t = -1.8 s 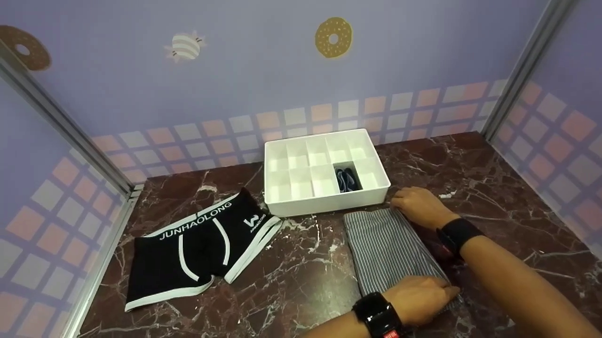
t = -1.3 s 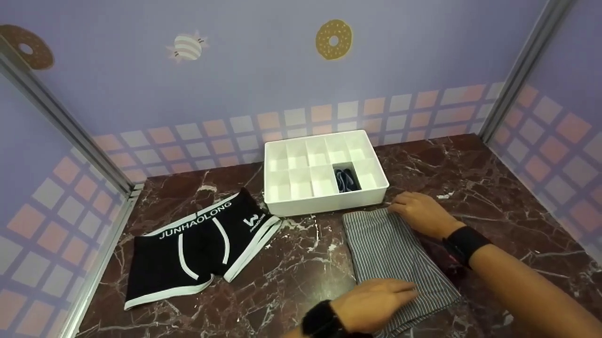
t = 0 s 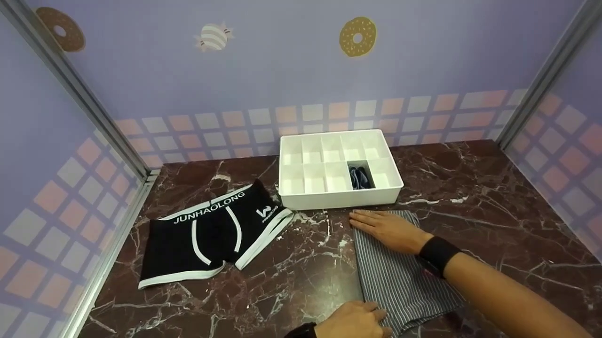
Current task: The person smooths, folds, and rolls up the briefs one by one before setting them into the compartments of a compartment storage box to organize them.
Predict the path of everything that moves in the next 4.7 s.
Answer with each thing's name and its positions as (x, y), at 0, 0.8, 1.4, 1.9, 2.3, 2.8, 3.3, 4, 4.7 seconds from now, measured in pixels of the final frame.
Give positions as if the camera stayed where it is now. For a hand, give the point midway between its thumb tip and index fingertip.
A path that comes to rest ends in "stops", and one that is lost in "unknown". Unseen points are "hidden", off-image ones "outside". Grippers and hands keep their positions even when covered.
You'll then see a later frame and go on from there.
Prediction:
gray striped briefs: (402, 269) (399, 261) (396, 257) (398, 258) (400, 261) (402, 264) (401, 263) (388, 265) (363, 262)
left hand: (381, 337) (422, 323) (447, 321) (444, 328) unknown
right hand: (357, 223) (395, 211) (405, 218) (407, 214) unknown

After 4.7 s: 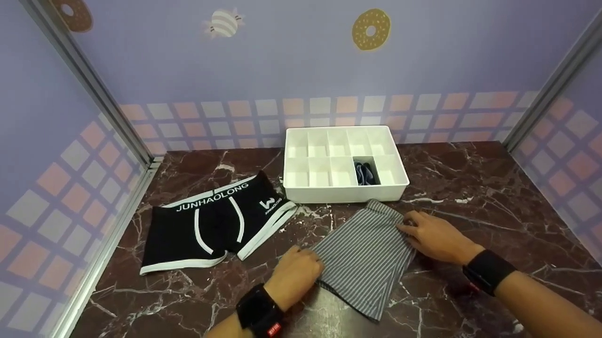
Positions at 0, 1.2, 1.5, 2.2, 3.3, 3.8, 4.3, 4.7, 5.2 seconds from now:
gray striped briefs: (365, 258) (351, 247) (350, 248) (351, 248) (354, 247) (354, 242) (354, 239) stops
left hand: (314, 269) (306, 236) (301, 236) (311, 276) (311, 271) (309, 255) unknown
right hand: (397, 228) (393, 265) (391, 267) (401, 279) (406, 275) (407, 266) (408, 252) (405, 242) (402, 229)

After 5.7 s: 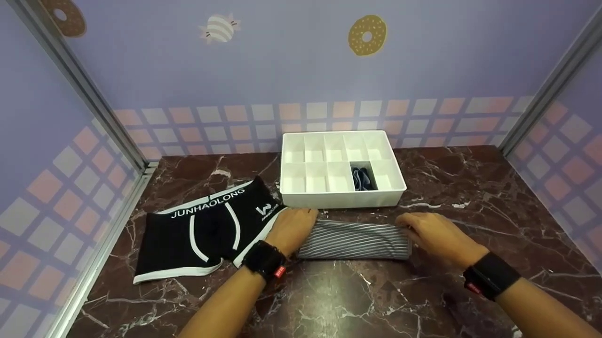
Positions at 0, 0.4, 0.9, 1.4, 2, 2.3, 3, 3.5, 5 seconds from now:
gray striped briefs: (351, 240) (351, 239) (351, 238) (351, 238) (350, 238) (350, 238) (348, 242) (346, 247) (349, 267)
left hand: (307, 215) (309, 212) (308, 211) (314, 217) (313, 230) (311, 231) (309, 239) (309, 253) (323, 309)
right hand: (396, 225) (395, 222) (392, 223) (388, 225) (386, 237) (388, 238) (387, 237) (384, 229) (363, 220)

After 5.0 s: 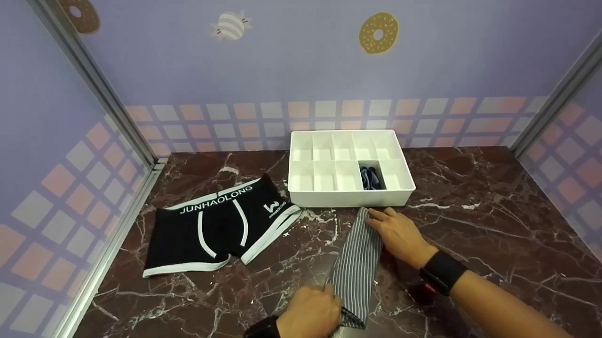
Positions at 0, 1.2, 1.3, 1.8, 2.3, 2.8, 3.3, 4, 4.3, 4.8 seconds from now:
gray striped briefs: (357, 267) (361, 268) (361, 269) (360, 264) (360, 261) (359, 258) (360, 258) (359, 256) stops
left hand: (330, 307) (353, 314) (353, 315) (350, 315) (353, 299) (353, 292) (344, 296) (351, 291) (348, 288) (350, 277)
right hand: (371, 219) (364, 236) (365, 245) (368, 320) (365, 308) (362, 295) (362, 291) (367, 297) (368, 289) (367, 284)

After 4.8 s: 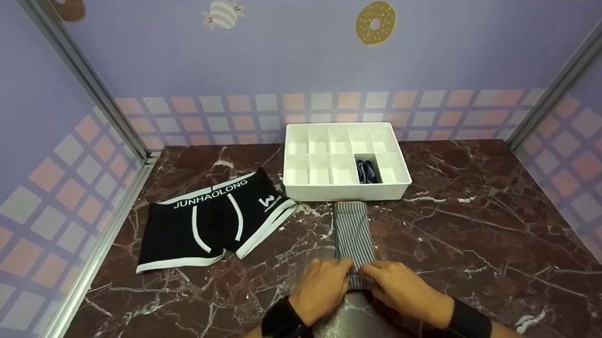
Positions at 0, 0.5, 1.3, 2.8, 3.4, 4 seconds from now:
right hand: (363, 278) (358, 269) (362, 275) (362, 269) stops

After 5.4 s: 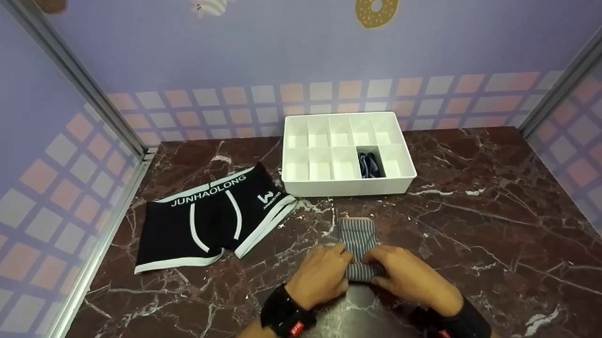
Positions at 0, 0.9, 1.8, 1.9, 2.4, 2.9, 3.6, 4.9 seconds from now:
gray striped briefs: (358, 250) (355, 252) (355, 252) (354, 253) (355, 257) (356, 257) (355, 257) (360, 270)

